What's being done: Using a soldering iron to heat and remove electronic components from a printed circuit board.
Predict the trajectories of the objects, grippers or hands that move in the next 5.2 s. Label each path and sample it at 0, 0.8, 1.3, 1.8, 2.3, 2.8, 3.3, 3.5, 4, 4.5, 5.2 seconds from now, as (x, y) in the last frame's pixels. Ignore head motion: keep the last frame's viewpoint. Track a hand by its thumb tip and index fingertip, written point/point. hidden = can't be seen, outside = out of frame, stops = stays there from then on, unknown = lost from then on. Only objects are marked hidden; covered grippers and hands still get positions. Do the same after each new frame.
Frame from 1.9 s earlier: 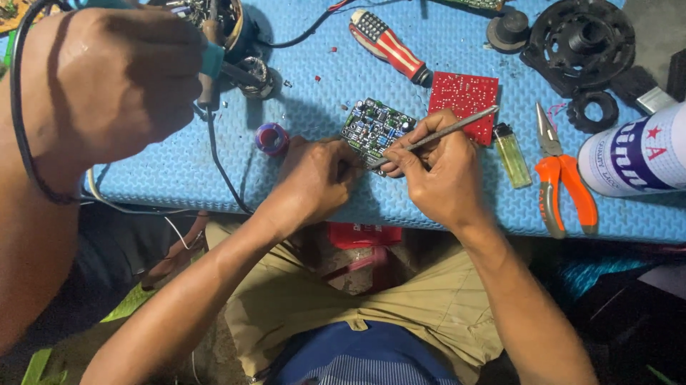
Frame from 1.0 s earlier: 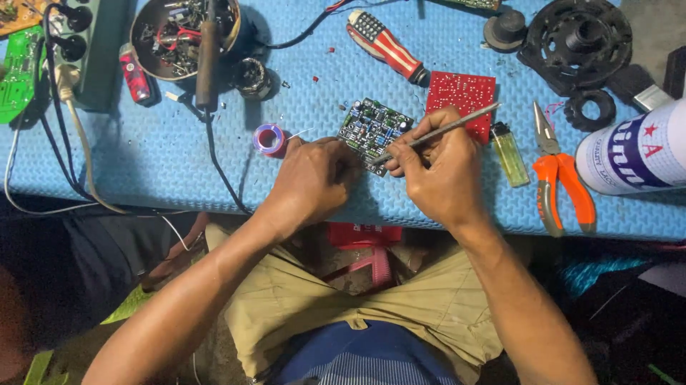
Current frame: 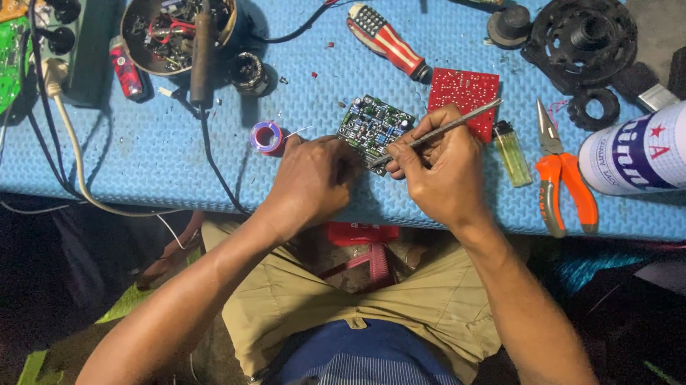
slim metal probe tool: (435, 134) (441, 133) (434, 135) (474, 136) (432, 171) (577, 61) (528, 66) (511, 82) (475, 117) stops
red-backed circuit board: (463, 103) (463, 103) (463, 103) (463, 103) (463, 103) (463, 103) (463, 105) (464, 104) (467, 145) (418, 191) (416, 200)
left hand: (351, 173)/(356, 168) (351, 171)/(356, 170) (352, 175)/(355, 170) (352, 176)/(349, 172) (357, 184)/(357, 178) (351, 179)/(346, 181) (358, 223)/(352, 225) (356, 263)/(341, 275) (352, 243)/(355, 248) (354, 257)/(353, 256) (346, 275)/(340, 270)
right hand: (394, 144)/(417, 140) (398, 143)/(420, 139) (389, 149)/(412, 142) (434, 133)/(457, 124) (395, 166)/(406, 172) (542, 97)/(557, 86) (442, 119)/(497, 80) (447, 116)/(514, 69) (467, 168)/(529, 139) (418, 220)/(408, 229) (401, 237)/(394, 249)

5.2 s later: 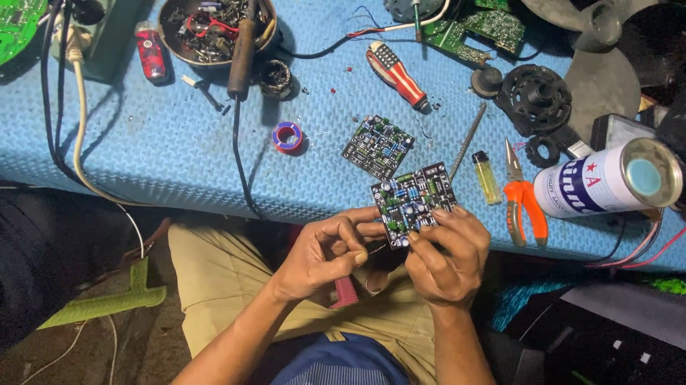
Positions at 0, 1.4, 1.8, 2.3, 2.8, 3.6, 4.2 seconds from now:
red-backed circuit board: (416, 204) (374, 215) (367, 218) (366, 221) (367, 221) (381, 217) (372, 217)
left hand: (361, 261)/(355, 257) (352, 236)/(349, 244) (356, 239)/(355, 246) (357, 245)/(354, 254) (356, 244)/(353, 252) (349, 258)/(345, 269) (351, 250)/(348, 260)
right hand: (413, 228)/(408, 237) (389, 218)/(400, 205) (381, 223)/(394, 209) (383, 222)/(393, 209) (384, 222)/(392, 209) (387, 227)/(406, 225) (382, 227)/(400, 219)

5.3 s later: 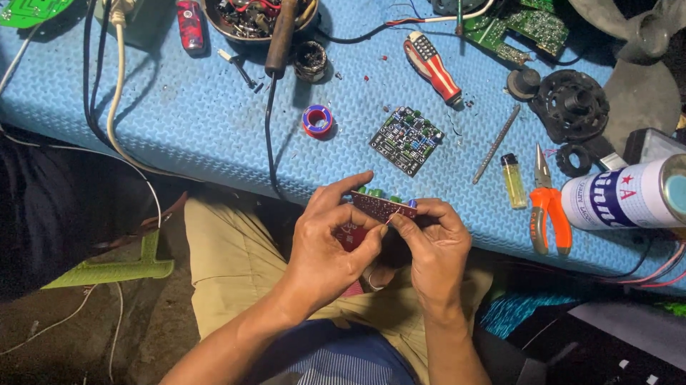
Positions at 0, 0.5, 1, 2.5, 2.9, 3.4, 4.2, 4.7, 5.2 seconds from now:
red-backed circuit board: (384, 207) (376, 215) (372, 216) (382, 203) (394, 219) (408, 232) (397, 225) (402, 186) (410, 174)
thin metal wire: (391, 218) (384, 220) (380, 216) (383, 216) (388, 241) hidden hidden hidden (433, 173)
left hand: (380, 228)/(377, 234) (376, 229)/(374, 231) (371, 231)/(367, 233) (373, 230)/(371, 231) (374, 244)/(370, 243) (376, 254)/(382, 249) (370, 232)/(378, 234) (396, 187)/(403, 188) (400, 175)/(410, 174)
right hand: (395, 217)/(411, 214) (385, 222)/(403, 214) (379, 223)/(399, 216) (390, 212)/(410, 214) (407, 241)/(418, 245) (431, 254)/(419, 263) (414, 221)/(439, 215) (415, 196)/(420, 179) (457, 178)/(458, 172)

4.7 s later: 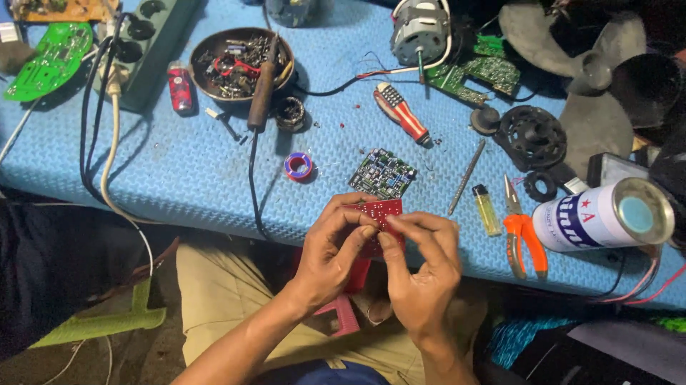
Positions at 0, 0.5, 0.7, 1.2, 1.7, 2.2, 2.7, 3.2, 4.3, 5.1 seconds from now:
red-backed circuit board: (374, 225) (382, 212) (381, 204) (377, 197) (374, 195) (375, 192) (382, 204) (384, 210) stops
thin metal wire: hidden (404, 210) (419, 185) hidden hidden hidden hidden hidden hidden hidden
left hand: (368, 226)/(376, 226) (374, 214)/(382, 212) (385, 202)/(374, 176) (382, 194)/(378, 172) (379, 193)/(373, 169) (383, 194)/(378, 172) (379, 210)/(388, 203) (390, 226)/(389, 211) (381, 220)/(388, 207) (385, 223)/(390, 207)
right hand: (387, 233)/(390, 217) (425, 213)/(425, 207) (423, 202)/(423, 189) (405, 191)/(409, 186) (403, 186)/(403, 184) (402, 187)/(402, 187) (405, 197)/(402, 195) (405, 213)/(406, 209) (396, 226)/(398, 222) (400, 220)/(397, 218)

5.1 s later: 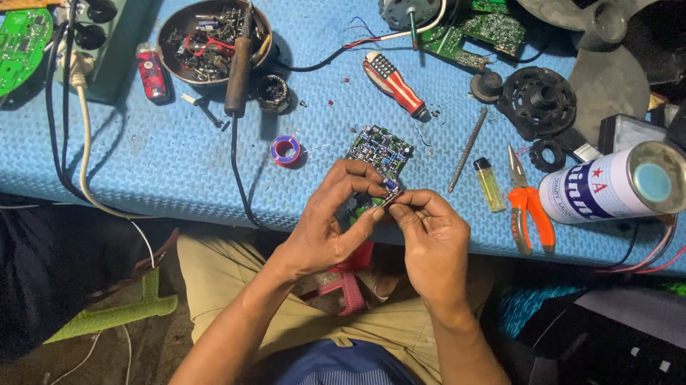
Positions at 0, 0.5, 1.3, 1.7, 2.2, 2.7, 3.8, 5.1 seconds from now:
red-backed circuit board: (375, 200) (382, 198) (386, 190) (388, 190) (381, 192) (380, 198) (370, 221) (376, 228)
left hand: (378, 210)/(384, 192) (387, 213)/(387, 201) (391, 210)/(389, 204) (393, 212)/(394, 209) (393, 220)/(393, 218) (374, 216)/(384, 213) (378, 227)/(372, 218) (387, 230)/(382, 226)
right hand: (396, 204)/(393, 202) (399, 206)/(396, 206) (400, 210)/(398, 206) (403, 212)/(399, 209) (402, 216)/(397, 211) (397, 217)/(389, 210) (401, 225)/(393, 215) (408, 231)/(408, 235)

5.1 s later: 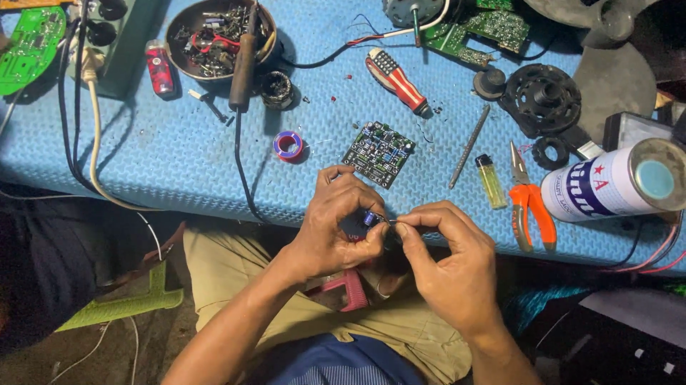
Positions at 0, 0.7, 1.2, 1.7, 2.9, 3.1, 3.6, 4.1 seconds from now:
red-backed circuit board: (373, 220) (376, 218) (378, 223) (383, 224) (383, 234) (385, 236) (389, 237) (386, 232)
left hand: (384, 223)/(379, 218) (386, 215)/(380, 210) (389, 219)/(384, 215) (392, 222)/(388, 216) (396, 245)/(390, 237) (394, 244)/(394, 238) (394, 237)/(388, 235) (391, 229)/(388, 227)

